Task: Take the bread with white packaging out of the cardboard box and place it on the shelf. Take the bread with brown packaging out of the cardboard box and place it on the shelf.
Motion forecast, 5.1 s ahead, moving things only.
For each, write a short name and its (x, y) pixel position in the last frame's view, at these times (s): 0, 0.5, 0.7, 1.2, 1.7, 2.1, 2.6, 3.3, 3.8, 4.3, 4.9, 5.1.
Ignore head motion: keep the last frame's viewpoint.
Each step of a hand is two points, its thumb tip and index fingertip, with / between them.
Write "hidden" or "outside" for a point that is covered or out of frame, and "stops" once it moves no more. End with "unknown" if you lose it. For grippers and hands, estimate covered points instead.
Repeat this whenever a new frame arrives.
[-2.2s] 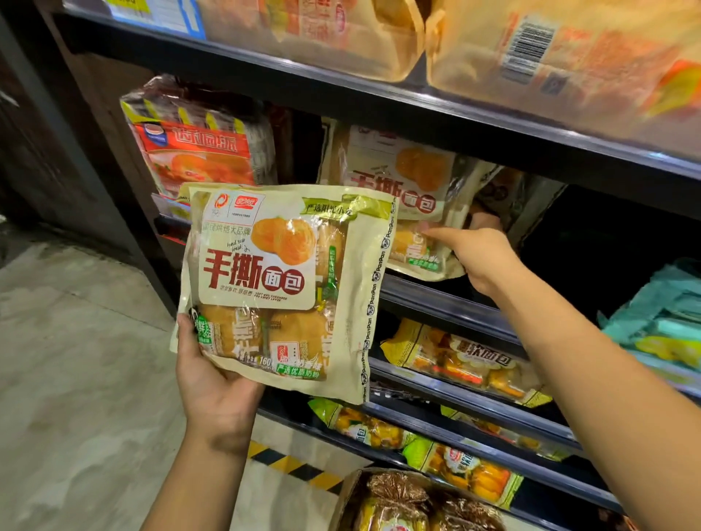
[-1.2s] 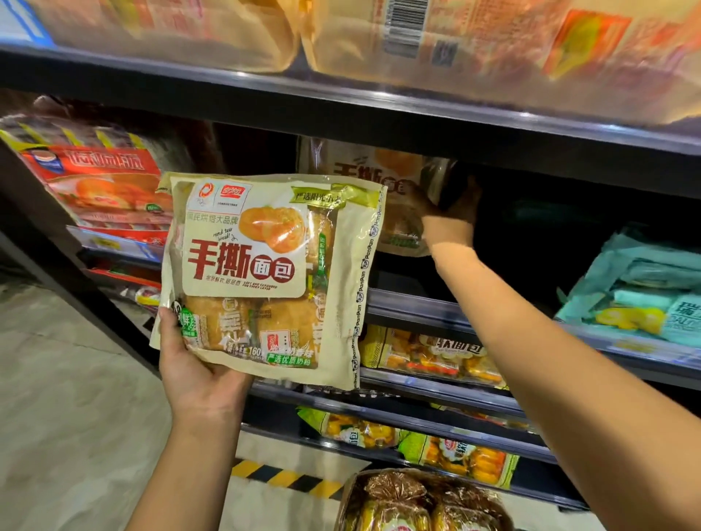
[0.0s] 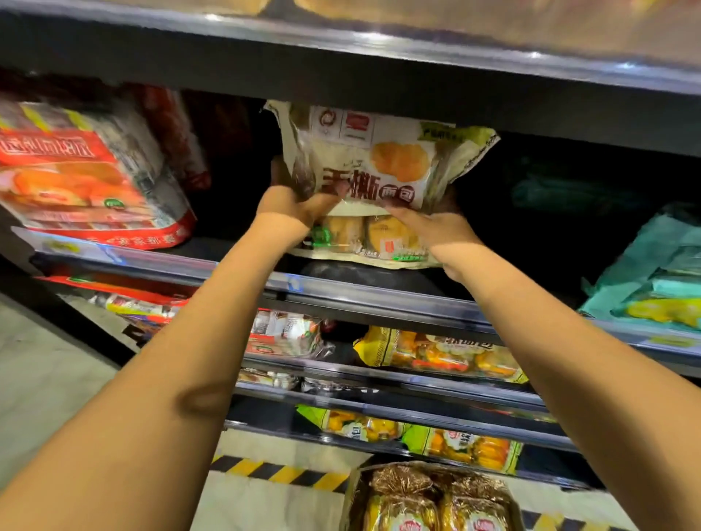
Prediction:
white bread pack: (372, 184) (371, 182) (357, 196) (357, 196) hidden hidden hidden hidden hidden hidden hidden hidden
brown bread bag with yellow trim: (476, 508) (476, 508) (476, 508) (476, 508) (476, 508) outside outside (547, 530) (684, 511) (639, 446) (615, 381) (609, 371)
brown bread bag with yellow trim: (401, 504) (401, 504) (401, 504) (401, 504) (401, 504) outside outside (440, 504) (507, 474) (498, 461) (524, 462) (534, 460)
left hand: (331, 187)/(309, 180) (339, 194)/(269, 183) (407, 303)/(319, 258) outside outside/(404, 494) outside/(373, 489) outside/(390, 506) (476, 516)/(445, 470) (538, 495)/(503, 440) (525, 487)/(488, 424) (550, 479)/(524, 436) (560, 480)/(531, 435)
right hand: (379, 200)/(399, 209) (399, 211)/(466, 194) (481, 329)/(540, 265) outside outside/(495, 504) outside/(489, 497) outside/(476, 513) outside/(565, 508) outside (640, 450)/(681, 439) (611, 384)/(656, 366) (605, 372)/(641, 349)

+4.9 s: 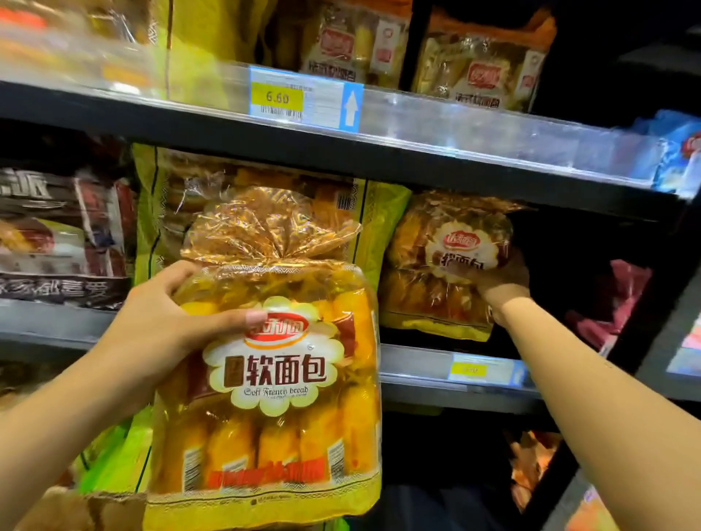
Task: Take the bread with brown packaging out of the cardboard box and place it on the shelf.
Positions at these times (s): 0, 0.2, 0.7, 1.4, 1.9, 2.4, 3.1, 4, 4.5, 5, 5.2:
brown bread bag with yellow trim: (449, 265) (441, 258) (441, 253) (399, 238) hidden hidden hidden hidden hidden hidden hidden
brown bread bag with yellow trim: (268, 378) (286, 358) (295, 348) (293, 333) (411, 299) (479, 283) (449, 268) (448, 255) stops
left hand: (269, 331)/(245, 282) (283, 317)/(254, 270) (287, 307)/(254, 262) (266, 273)/(248, 235) (317, 278)/(269, 212) (356, 315)/(321, 242) (443, 300)/(424, 269) (444, 301)/(434, 249) (64, 521)/(81, 391) outside outside
right hand: (437, 255)/(498, 244) (428, 247)/(477, 237) (447, 254)/(509, 252) (313, 322)/(325, 294) (440, 306)/(443, 286) (510, 280)/(510, 277) (461, 266)/(502, 257) (446, 305)/(492, 270) (134, 517)/(192, 396) outside outside

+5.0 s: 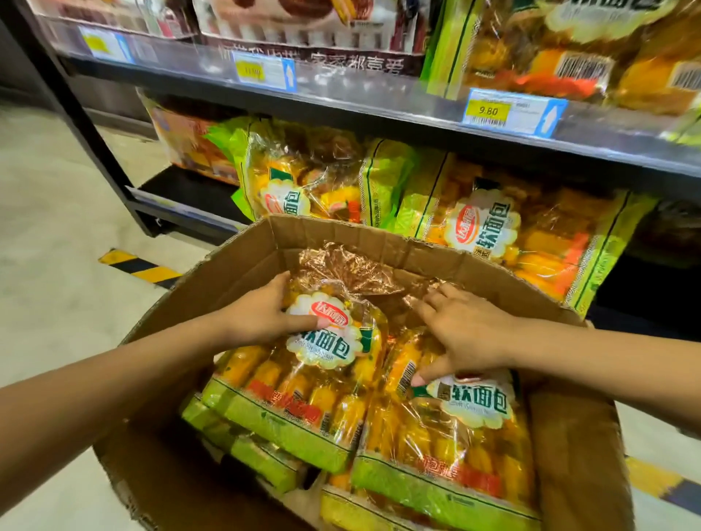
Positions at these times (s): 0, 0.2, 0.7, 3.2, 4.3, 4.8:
brown bread bag with green trim: (455, 422) (451, 419) (453, 362) hidden outside outside
brown bread bag with green trim: (305, 367) (303, 369) (302, 353) outside outside outside
left hand: (332, 326)/(295, 281) (327, 326)/(307, 316) (320, 315)/(295, 278) outside/(612, 171) (691, 218)/(571, 180) (689, 222)/(588, 183)
right hand: (411, 385)/(414, 307) (411, 390)/(424, 333) (412, 345)/(433, 283) unknown

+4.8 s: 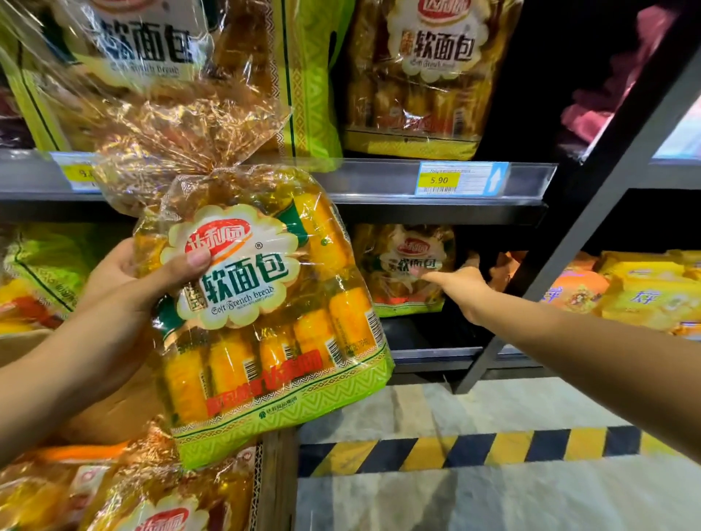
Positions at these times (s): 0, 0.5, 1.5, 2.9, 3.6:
brown bread bag with green trim: (257, 296) (332, 331) (412, 301) (395, 260) (412, 282)
left hand: (212, 273)/(204, 232) (342, 302)/(295, 236) (385, 271)/(344, 255) (380, 284)/(353, 270) (169, 388)/(186, 301)
right hand: (416, 271)/(455, 269) (397, 369)/(395, 318) (435, 285)/(440, 280) (408, 290)/(443, 263) (237, 377)/(255, 284)

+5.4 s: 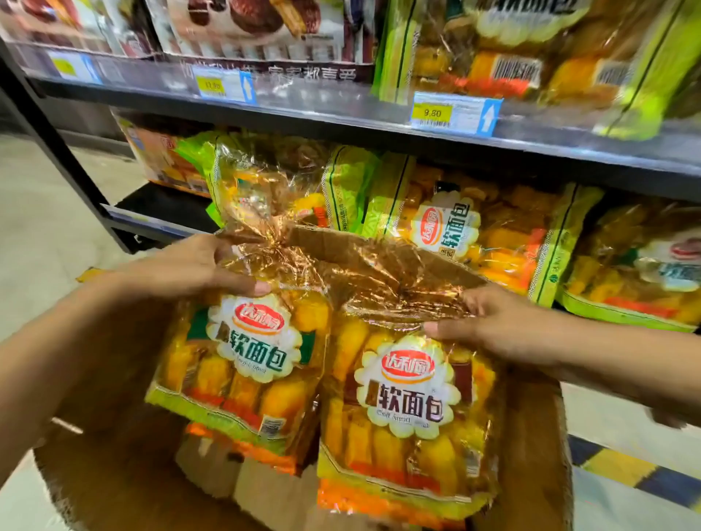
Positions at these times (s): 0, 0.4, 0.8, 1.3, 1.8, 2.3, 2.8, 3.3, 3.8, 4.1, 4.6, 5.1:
brown bread bag with yellow trim: (411, 400) (644, 165) outside outside outside outside outside outside stops
brown bread bag with green trim: (246, 350) (356, 305) (501, 246) outside (693, 189) (647, 223) (643, 221) (641, 225) (648, 305) (644, 333) (620, 286) (629, 285)
right hand: (416, 324)/(451, 331) outside unknown

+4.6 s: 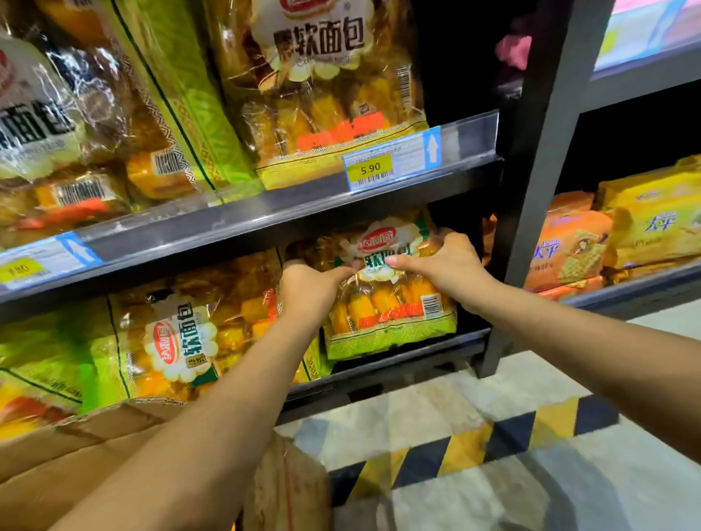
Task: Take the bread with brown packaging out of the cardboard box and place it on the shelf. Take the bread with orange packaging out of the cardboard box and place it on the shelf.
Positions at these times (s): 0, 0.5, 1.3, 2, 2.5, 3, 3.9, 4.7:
orange bread pack: (214, 506) (214, 506) (214, 506) outside outside outside outside hidden
left hand: (359, 261)/(326, 277) (373, 318)/(331, 250) (359, 332)/(354, 248) outside outside outside outside unknown
right hand: (385, 264)/(410, 247) (399, 325)/(428, 259) (380, 325)/(404, 261) outside/(144, 526) outside/(200, 510) outside outside unknown

